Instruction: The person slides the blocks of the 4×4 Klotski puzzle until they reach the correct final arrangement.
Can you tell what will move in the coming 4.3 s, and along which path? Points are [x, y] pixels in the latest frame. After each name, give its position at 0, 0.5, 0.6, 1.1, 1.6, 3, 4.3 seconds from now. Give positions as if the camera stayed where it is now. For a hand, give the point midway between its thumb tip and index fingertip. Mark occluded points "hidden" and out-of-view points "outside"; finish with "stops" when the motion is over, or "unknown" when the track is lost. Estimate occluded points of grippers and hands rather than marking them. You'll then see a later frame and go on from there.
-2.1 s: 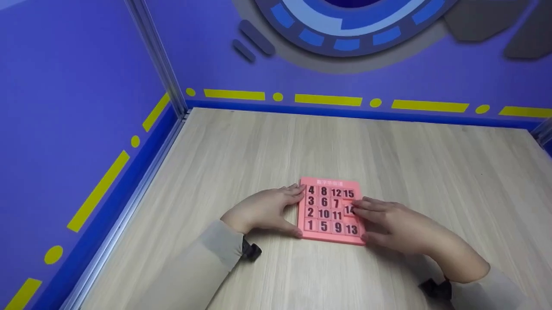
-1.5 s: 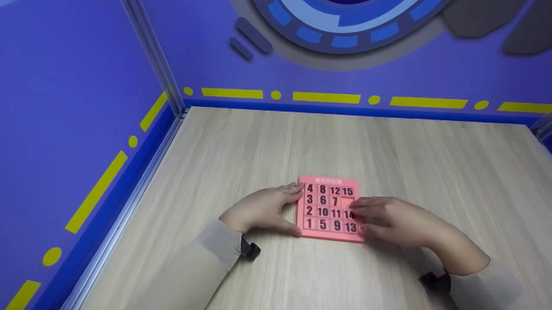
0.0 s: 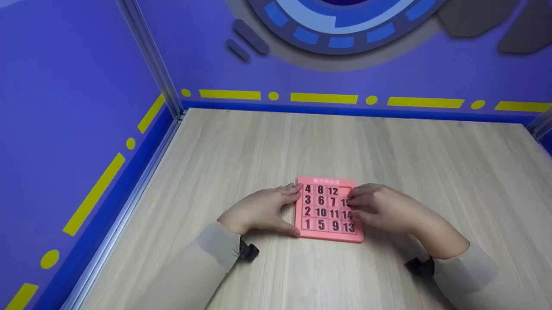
pink tile 12: [333, 191] [333, 191] [333, 191] [336, 191] [345, 191] hidden hidden
right hand: [353, 212] [338, 201] [334, 201] [337, 202] [345, 200] [327, 204] [315, 203]

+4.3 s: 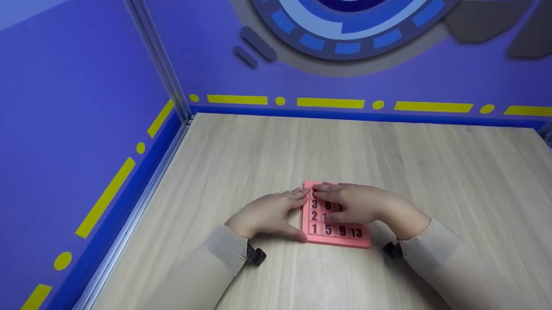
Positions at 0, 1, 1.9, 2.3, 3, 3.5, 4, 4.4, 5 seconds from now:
pink tile 4: [316, 193] [328, 194] stops
pink tile 2: [314, 216] [314, 216] [314, 216] [314, 216] [314, 216] [315, 216] [315, 212] [315, 204] [314, 205]
right hand: [322, 208] [336, 209] [325, 227] [325, 222] [325, 215] [327, 237] [326, 230] [326, 220] [327, 229]

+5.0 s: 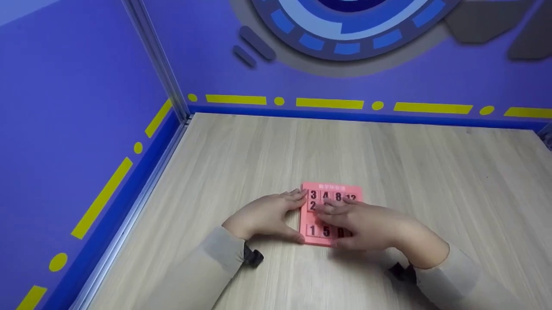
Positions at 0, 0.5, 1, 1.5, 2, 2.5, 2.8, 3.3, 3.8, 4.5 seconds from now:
pink tile 1: [312, 230] [312, 229] [312, 222] [313, 217] stops
pink tile 5: [326, 232] [326, 232] [326, 232] [326, 232] [327, 231] [316, 230] stops
pink tile 9: [341, 232] [341, 232] [341, 232] [341, 232] hidden hidden hidden [339, 232] [332, 232] [326, 230]
right hand: [326, 231] [320, 253] [320, 243] [326, 234] [339, 248] [327, 252] [326, 253] [346, 251] [341, 253] [333, 255]

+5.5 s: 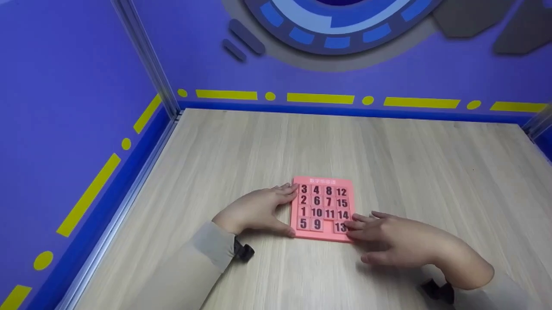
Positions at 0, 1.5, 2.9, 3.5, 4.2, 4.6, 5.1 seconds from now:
pink tile 14: [343, 215] [343, 215] [343, 216] [343, 215] [344, 228] stops
right hand: [354, 247] [351, 232] [354, 232] [350, 228] [352, 239] [351, 220] [350, 223]

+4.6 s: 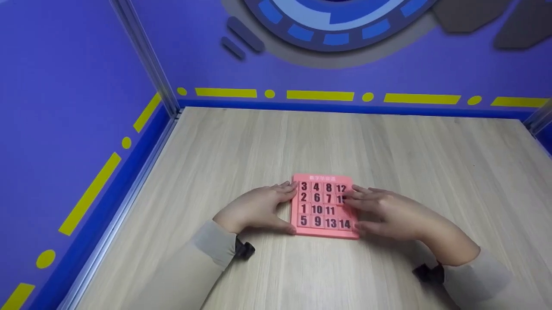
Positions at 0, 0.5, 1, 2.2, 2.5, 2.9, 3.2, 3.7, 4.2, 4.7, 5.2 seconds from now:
pink tile 15: [342, 200] [343, 204] [343, 211] stops
pink tile 12: [342, 189] [342, 189] [342, 189] [342, 190] [343, 199] stops
pink tile 8: [329, 188] [329, 188] [329, 188] [329, 188] [329, 188] [329, 188] [329, 188] [330, 187] [336, 188] [341, 188] [341, 188]
right hand: [351, 216] [350, 220] [351, 225] [344, 209] [344, 215] [342, 208] [332, 206] [330, 205] [336, 205] [343, 206] [340, 200]

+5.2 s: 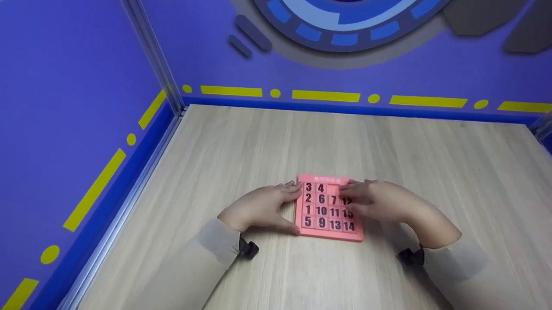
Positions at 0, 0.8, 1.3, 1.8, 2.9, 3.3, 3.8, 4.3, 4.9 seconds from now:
pink tile 4: [321, 188] [330, 187] [334, 188] hidden hidden hidden [334, 188] hidden hidden
pink tile 3: [309, 187] [309, 187] [309, 187] [309, 187] [321, 188] [322, 187] [322, 187] hidden hidden
pink tile 2: [308, 198] [308, 198] [308, 198] [308, 198] [308, 198] [308, 198] [309, 195] [308, 187] [308, 187]
right hand: [345, 202] [335, 202] [339, 202] [327, 200] [328, 206] [322, 210] [316, 214] [317, 207] [318, 212]

